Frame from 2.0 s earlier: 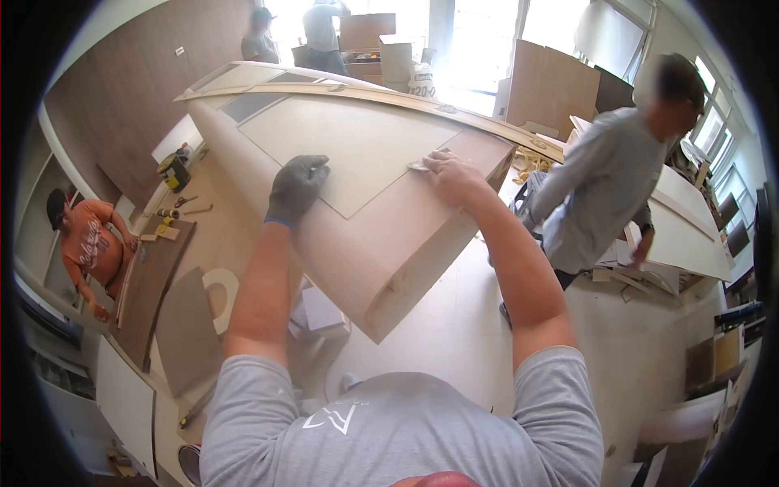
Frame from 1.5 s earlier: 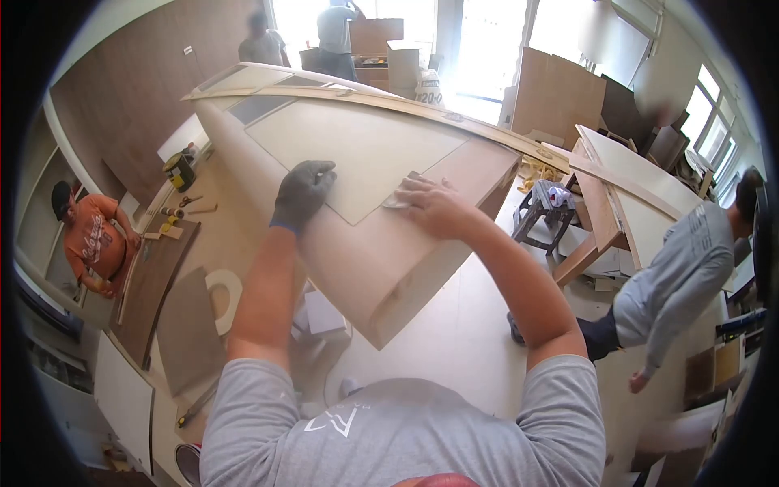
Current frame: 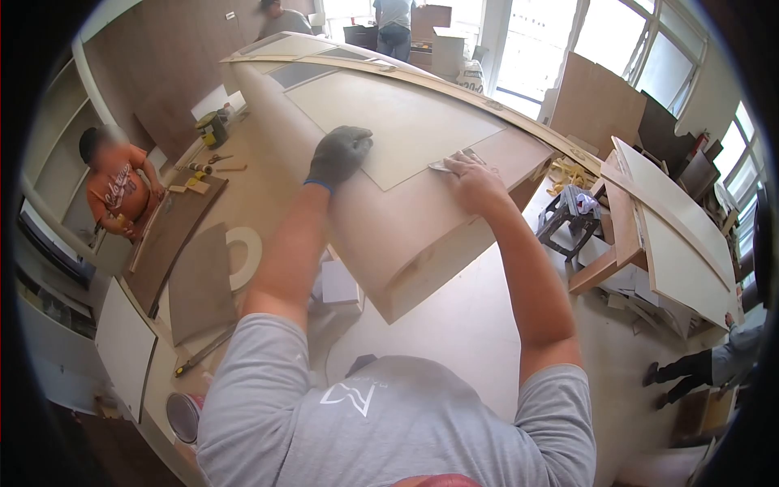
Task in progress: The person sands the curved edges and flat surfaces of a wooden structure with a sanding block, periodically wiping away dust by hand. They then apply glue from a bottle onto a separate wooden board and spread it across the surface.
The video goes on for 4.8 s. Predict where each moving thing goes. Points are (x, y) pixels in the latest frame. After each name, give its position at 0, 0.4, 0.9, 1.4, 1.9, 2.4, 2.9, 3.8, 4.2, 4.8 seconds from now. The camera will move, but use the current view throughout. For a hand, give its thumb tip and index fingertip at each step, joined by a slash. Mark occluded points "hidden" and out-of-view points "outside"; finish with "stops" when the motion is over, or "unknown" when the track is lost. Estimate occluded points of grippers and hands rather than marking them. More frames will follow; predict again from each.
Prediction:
small gray sanding block: (446, 164) (403, 188) (398, 191) (369, 196) (392, 226) (407, 222) (429, 206) (524, 145) (526, 145) (487, 170)
right hand: (441, 175)/(440, 165) (402, 203)/(399, 188) (392, 211)/(399, 197) (361, 208)/(377, 192) (357, 257)/(406, 214) (358, 261)/(425, 216) (380, 221)/(449, 202) (490, 140)/(522, 143) (506, 147)/(527, 142) (474, 196)/(486, 164)

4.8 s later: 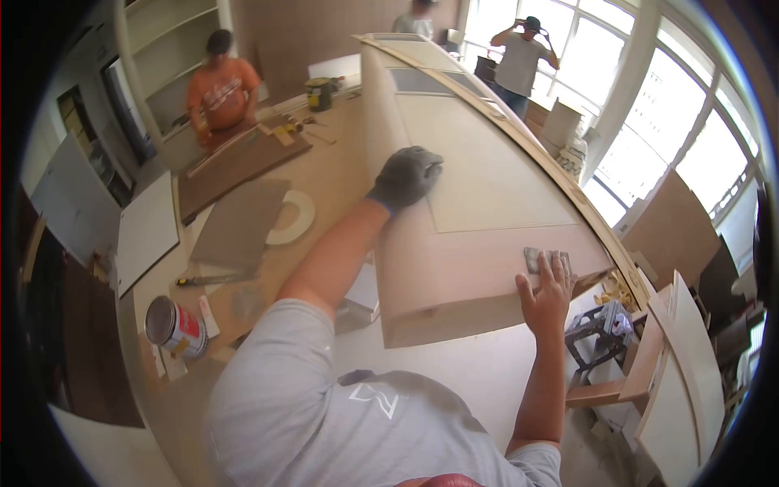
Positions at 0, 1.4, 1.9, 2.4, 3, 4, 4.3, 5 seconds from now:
small gray sanding block: (542, 261) (370, 224) (376, 257) (398, 256) (397, 251) (390, 212) (391, 273) (384, 180)
left hand: (437, 165)/(439, 161) (378, 229)/(373, 221) (382, 271)/(376, 252) (406, 271)/(393, 245) (398, 273)/(395, 252) (399, 239)/(394, 220) (398, 282)/(388, 254) (387, 195)/(383, 179)
right hand: (518, 279)/(544, 254) (407, 274)/(416, 254) (406, 272)/(415, 252) (405, 275)/(414, 251) stops

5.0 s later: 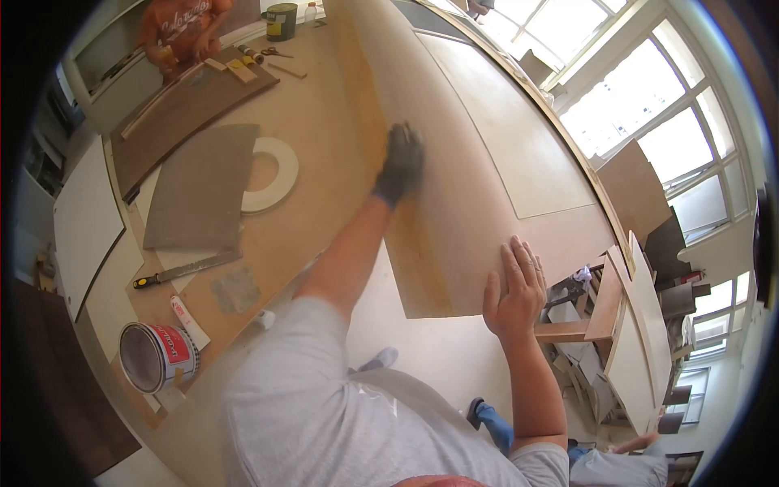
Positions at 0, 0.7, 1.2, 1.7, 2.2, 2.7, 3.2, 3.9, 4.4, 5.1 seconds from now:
small gray sanding block: (409, 134) (429, 191) (452, 243) (462, 291) (465, 289) (503, 302) (545, 325) (497, 313) (417, 344) (415, 372)
left hand: (412, 152)/(407, 133) (449, 216)/(428, 185) (469, 279)/(451, 243) (477, 310)/(460, 265) (485, 310)/(462, 266) (499, 309)/(503, 285) (543, 341)/(538, 314) (508, 320)/(495, 296) (428, 352)/(420, 338) (422, 389)/(421, 385)
right hand: (495, 274)/(507, 245) (497, 275)/(507, 247) (500, 272)/(508, 246) (499, 273)/(507, 247) (501, 277)/(505, 252) (517, 311)/(508, 308) (487, 397)/(488, 399) (495, 376)/(490, 380) (450, 383)/(460, 356) (395, 392)/(407, 354)

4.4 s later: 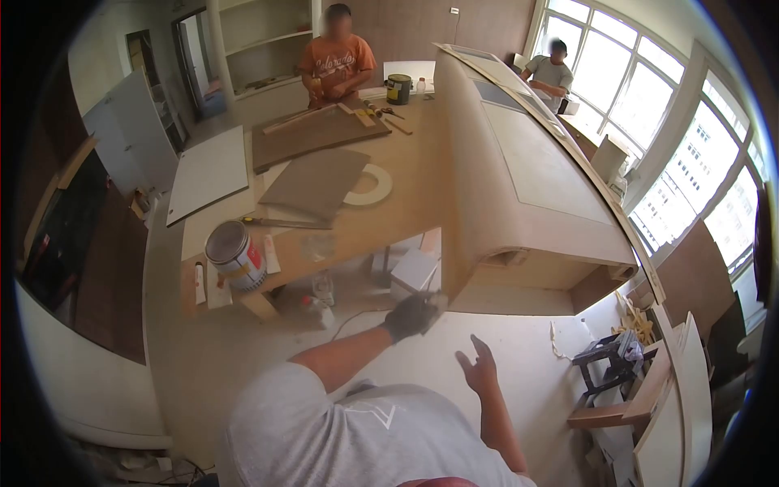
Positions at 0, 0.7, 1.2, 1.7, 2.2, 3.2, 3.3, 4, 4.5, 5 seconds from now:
small gray sanding block: (436, 302) (427, 328) (541, 299) (557, 260) hidden hidden hidden hidden hidden hidden
left hand: (443, 309)/(441, 302) (426, 335)/(428, 342) (401, 310)/(401, 308) (449, 217)/(444, 199) (519, 197)/(509, 180) (516, 197)/(510, 182) (516, 197)/(510, 182) (431, 239)/(431, 222) (291, 332)/(284, 334) (299, 324)/(288, 330)
right hand: (456, 355)/(473, 339) (404, 344)/(427, 319) (529, 300)/(550, 293) (544, 250)/(569, 256) (555, 248)/(578, 256) (553, 245)/(579, 256) (553, 245)/(579, 256) (557, 243)/(580, 254) (545, 248)/(564, 254) (532, 232)/(549, 248)

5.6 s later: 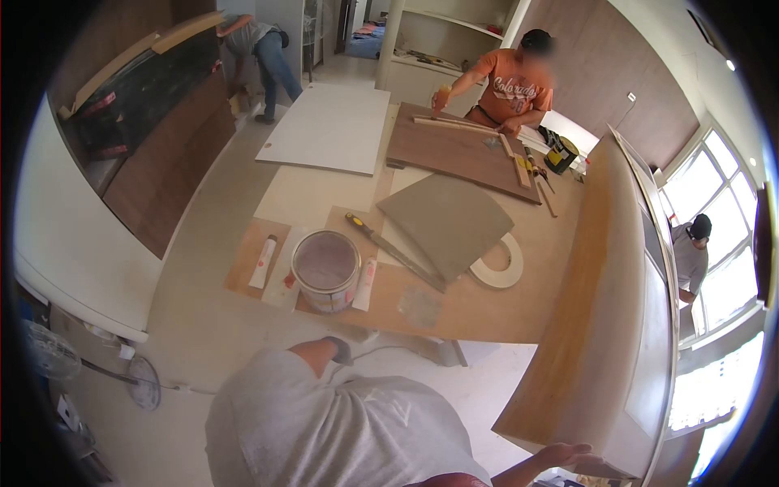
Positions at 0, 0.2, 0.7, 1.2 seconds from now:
right hand: (595, 450)/(600, 451) (611, 454)/(619, 458) (595, 449)/(605, 454) (599, 446)/(607, 452)

